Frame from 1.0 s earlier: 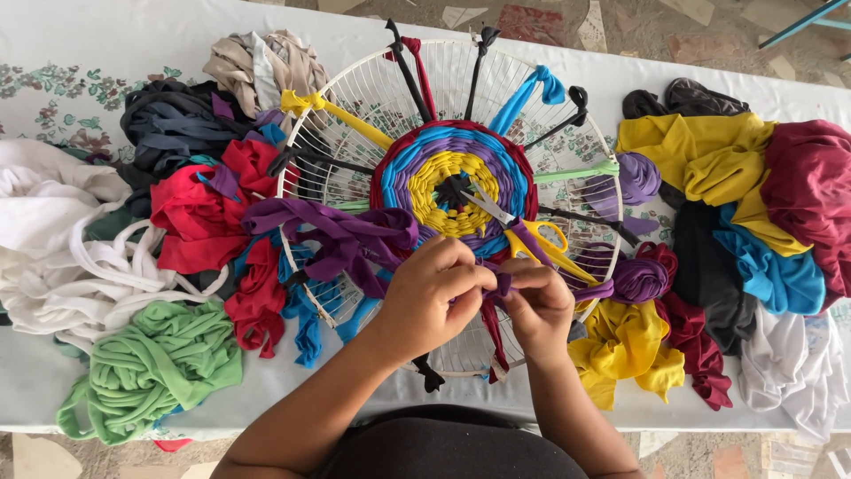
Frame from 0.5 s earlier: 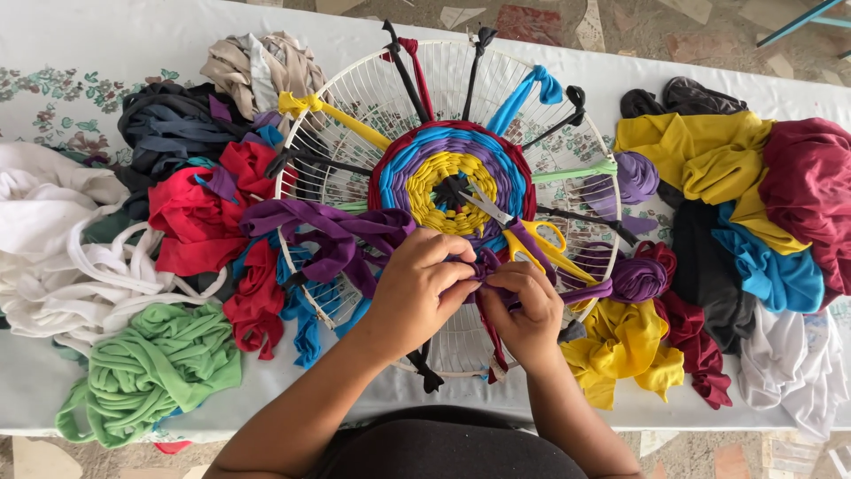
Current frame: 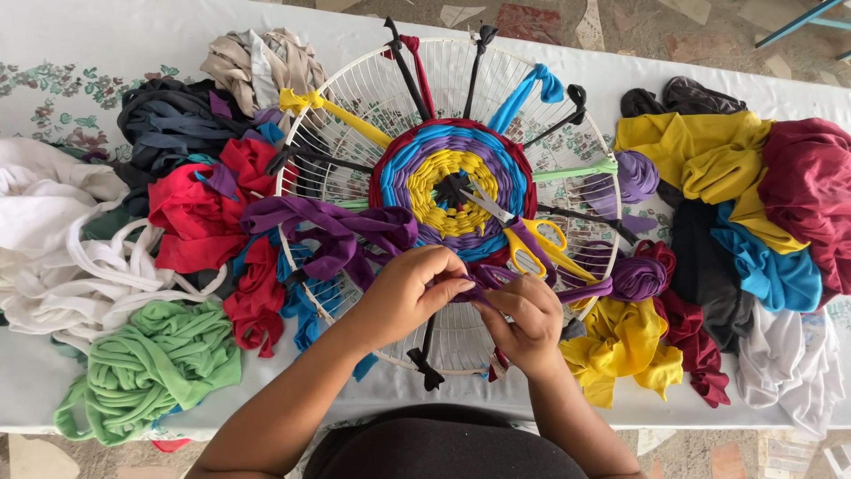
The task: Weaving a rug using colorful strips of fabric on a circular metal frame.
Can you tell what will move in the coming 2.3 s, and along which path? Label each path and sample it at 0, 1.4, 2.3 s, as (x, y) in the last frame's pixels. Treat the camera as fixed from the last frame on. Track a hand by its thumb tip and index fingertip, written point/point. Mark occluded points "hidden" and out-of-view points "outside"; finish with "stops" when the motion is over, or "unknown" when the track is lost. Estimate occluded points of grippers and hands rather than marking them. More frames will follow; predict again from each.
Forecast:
purple fabric strip: (475, 290) (495, 281) (503, 279)
left hand: (471, 288)/(459, 280) (480, 273)/(480, 274) (500, 281)/(486, 288)
right hand: (472, 301)/(490, 295) (513, 302)/(509, 304) (512, 295)/(508, 304)

